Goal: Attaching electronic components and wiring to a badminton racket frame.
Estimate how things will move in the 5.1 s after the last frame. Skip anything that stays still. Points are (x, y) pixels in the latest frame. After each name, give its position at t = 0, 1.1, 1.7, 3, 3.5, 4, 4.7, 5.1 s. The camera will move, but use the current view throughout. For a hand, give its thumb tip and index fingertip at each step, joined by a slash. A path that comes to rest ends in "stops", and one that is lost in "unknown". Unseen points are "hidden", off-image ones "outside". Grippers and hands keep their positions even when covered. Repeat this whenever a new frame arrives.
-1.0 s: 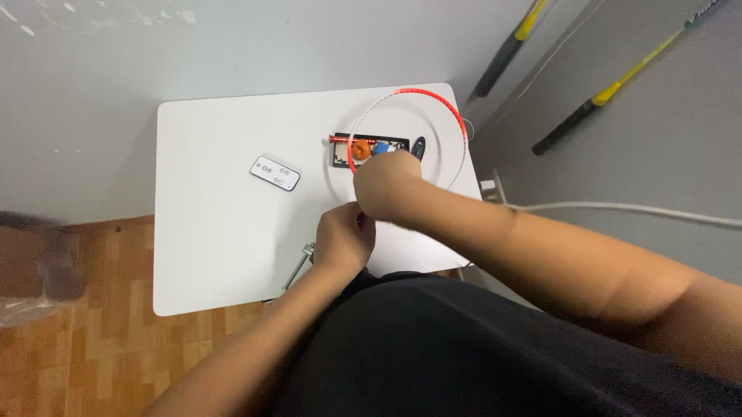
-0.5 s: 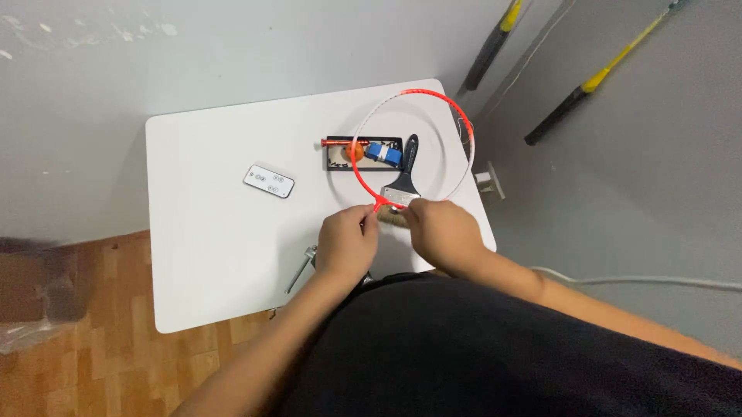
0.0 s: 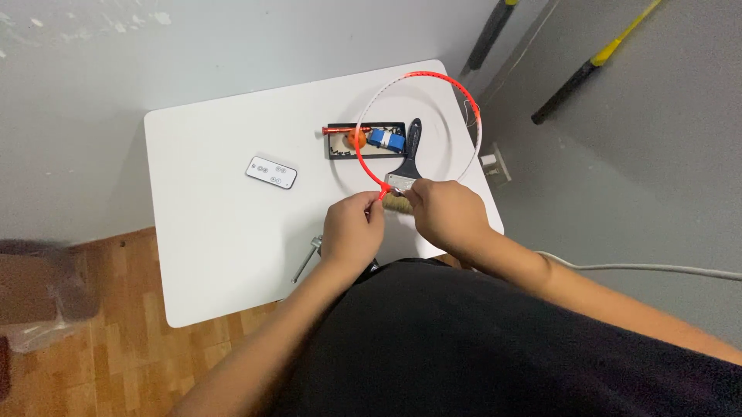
blue strap bundle with white band: (386, 140) (386, 140) (386, 140) (386, 140) (393, 147) (393, 206) (403, 148) (400, 144)
red pen-shaped tool: (345, 130) (345, 130) (345, 130) (345, 130) (345, 130) (345, 130) (368, 131) (351, 130)
slim silver metal tool: (400, 193) hidden hidden hidden (413, 162) stops
left hand: (380, 201)/(381, 195) (385, 203)/(384, 205) (381, 203)/(385, 199) (351, 170)/(358, 190) (359, 157)/(362, 138) (357, 174)/(361, 175) (352, 145)/(358, 122) (333, 135)/(332, 133)
right hand: (407, 194)/(420, 207) (395, 196)/(415, 189) (397, 188)/(404, 180) (402, 159)/(394, 155) (400, 159)/(403, 144) (412, 233)/(396, 203) (411, 149)/(412, 150) (409, 135)/(415, 112)

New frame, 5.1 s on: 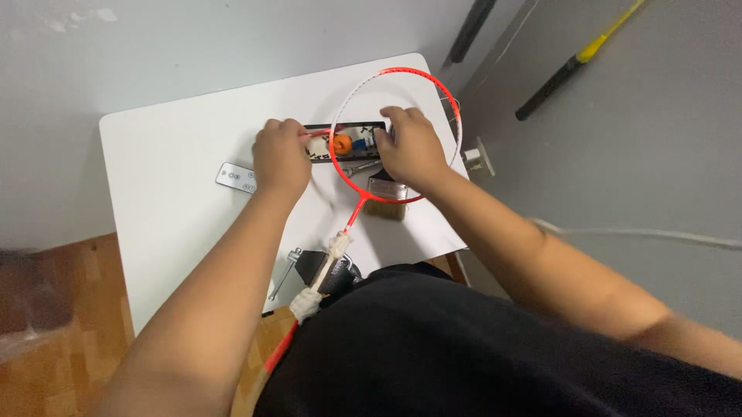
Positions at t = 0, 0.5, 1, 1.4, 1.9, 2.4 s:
red pen-shaped tool: (315, 133) (388, 178) (384, 209) stops
left hand: (301, 138)/(300, 136) (376, 214)/(373, 208) (346, 210)/(350, 194) stops
right hand: (375, 136)/(381, 113) (379, 192)/(369, 206) (394, 214)/(395, 226) (394, 214)/(395, 229) (387, 206)/(393, 215) (389, 195)/(390, 217)

